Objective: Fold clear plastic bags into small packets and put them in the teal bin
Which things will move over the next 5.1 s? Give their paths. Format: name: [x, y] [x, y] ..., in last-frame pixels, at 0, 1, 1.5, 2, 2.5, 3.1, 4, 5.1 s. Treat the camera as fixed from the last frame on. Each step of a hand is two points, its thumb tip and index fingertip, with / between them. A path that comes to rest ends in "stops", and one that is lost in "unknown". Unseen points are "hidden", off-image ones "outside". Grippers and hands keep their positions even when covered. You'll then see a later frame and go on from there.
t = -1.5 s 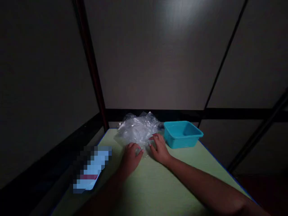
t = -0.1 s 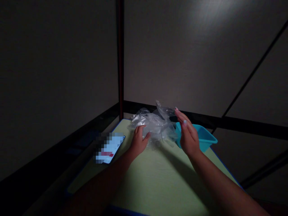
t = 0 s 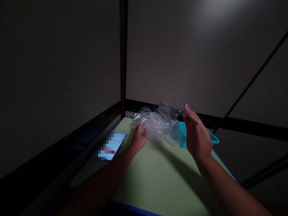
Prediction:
clear plastic bag: [166, 119] [164, 154] [168, 172] [171, 164] [168, 164] [164, 174] [162, 181] [155, 177]
left hand: [147, 128]/[147, 126] [154, 133]/[153, 134] [169, 160]/[166, 160] [168, 161]/[169, 155] [164, 147]/[159, 152] [159, 141]/[157, 142] [171, 196]/[167, 159] [187, 202]/[183, 164]
right hand: [198, 124]/[188, 113] [194, 149]/[183, 140] [190, 150]/[178, 151] [182, 151]/[183, 156] [189, 146]/[183, 146] [176, 159]/[178, 164] [175, 169]/[172, 168] [169, 188]/[165, 162]

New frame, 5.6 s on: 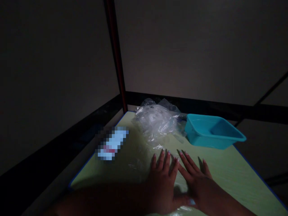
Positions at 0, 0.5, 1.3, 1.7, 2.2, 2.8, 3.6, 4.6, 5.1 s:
clear plastic bag: [163, 177] [164, 180] [165, 184] [165, 183] [164, 183] [163, 178] [165, 176] [159, 170] [166, 168]
left hand: [195, 204]/[179, 160] outside/[215, 203] outside/[198, 176] [191, 193]/[183, 154] [186, 192]/[180, 156] [161, 157]/[160, 141] [186, 184]/[180, 154] [144, 162]/[143, 145] [197, 190]/[182, 160]

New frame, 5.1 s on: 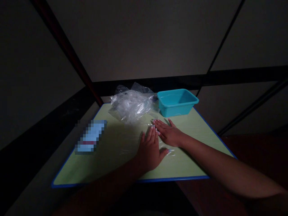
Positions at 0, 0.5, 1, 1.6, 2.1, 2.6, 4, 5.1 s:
clear plastic bag: [145, 142] [147, 141] [146, 143] [141, 144] [144, 144] [146, 147] [141, 151] [140, 150]
left hand: [168, 148]/[157, 132] [150, 157]/[145, 139] [137, 155]/[129, 137] [140, 165]/[131, 138] [139, 165]/[130, 138] [167, 138]/[167, 124] [144, 143]/[144, 128] [135, 130]/[134, 121]
right hand: [157, 132]/[152, 122] [158, 133]/[152, 123] [154, 136]/[150, 122] [136, 160]/[139, 139] unknown

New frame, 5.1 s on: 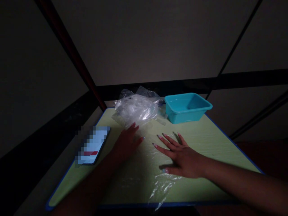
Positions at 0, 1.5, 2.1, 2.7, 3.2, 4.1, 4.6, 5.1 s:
left hand: [142, 138]/[140, 128] [108, 119]/[118, 127] [121, 122]/[114, 133] [128, 122]/[127, 134] [140, 135]/[140, 142] [132, 122]/[142, 129] [119, 118]/[131, 120] [118, 118]/[130, 120]
right hand: [164, 172]/[155, 146] [168, 151]/[181, 155] [167, 155]/[178, 158] [165, 157]/[172, 162] [167, 181]/[153, 156] unknown

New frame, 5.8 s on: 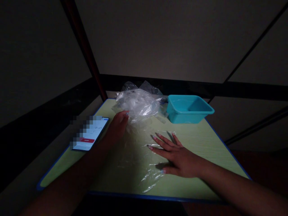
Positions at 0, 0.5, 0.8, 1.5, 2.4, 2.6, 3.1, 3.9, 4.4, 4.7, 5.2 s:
clear plastic bag: [142, 153] [146, 151] [147, 150] [147, 147] [149, 148] [149, 149] [149, 149] [148, 149] [148, 147] [147, 149] [147, 149]
left hand: [129, 114]/[131, 112] [125, 113]/[130, 114] [127, 114]/[132, 115] [142, 133]/[141, 137] [146, 171]/[145, 162] [150, 165]/[146, 157] [154, 148]/[149, 151] [151, 142]/[146, 145] [148, 168]/[153, 136] [143, 171]/[150, 135] [149, 158]/[157, 147]
right hand: [161, 172]/[151, 147] outside/[153, 203] outside/[146, 189] [162, 161]/[154, 158] [161, 168]/[156, 169] [159, 159]/[158, 162] [162, 157]/[159, 154] [162, 188]/[149, 156] [164, 190]/[150, 157] [166, 193]/[151, 157] [169, 203]/[150, 162]

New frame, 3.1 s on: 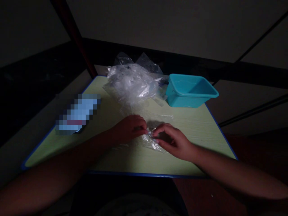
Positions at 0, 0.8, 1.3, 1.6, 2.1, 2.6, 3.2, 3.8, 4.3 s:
left hand: [149, 131]/[143, 134] [146, 125]/[141, 128] [142, 150]/[149, 119] [137, 152]/[146, 118] [144, 140]/[153, 130] [144, 147]/[150, 127] [144, 144]/[147, 120] [144, 144]/[148, 118] [143, 146]/[148, 120]
right hand: [157, 140]/[155, 137] [155, 167]/[144, 139] [157, 169]/[145, 140] [159, 171]/[145, 140] [161, 179]/[145, 145] [155, 148]/[145, 129] [158, 157]/[148, 127] [155, 146]/[151, 117] [157, 151]/[150, 121]

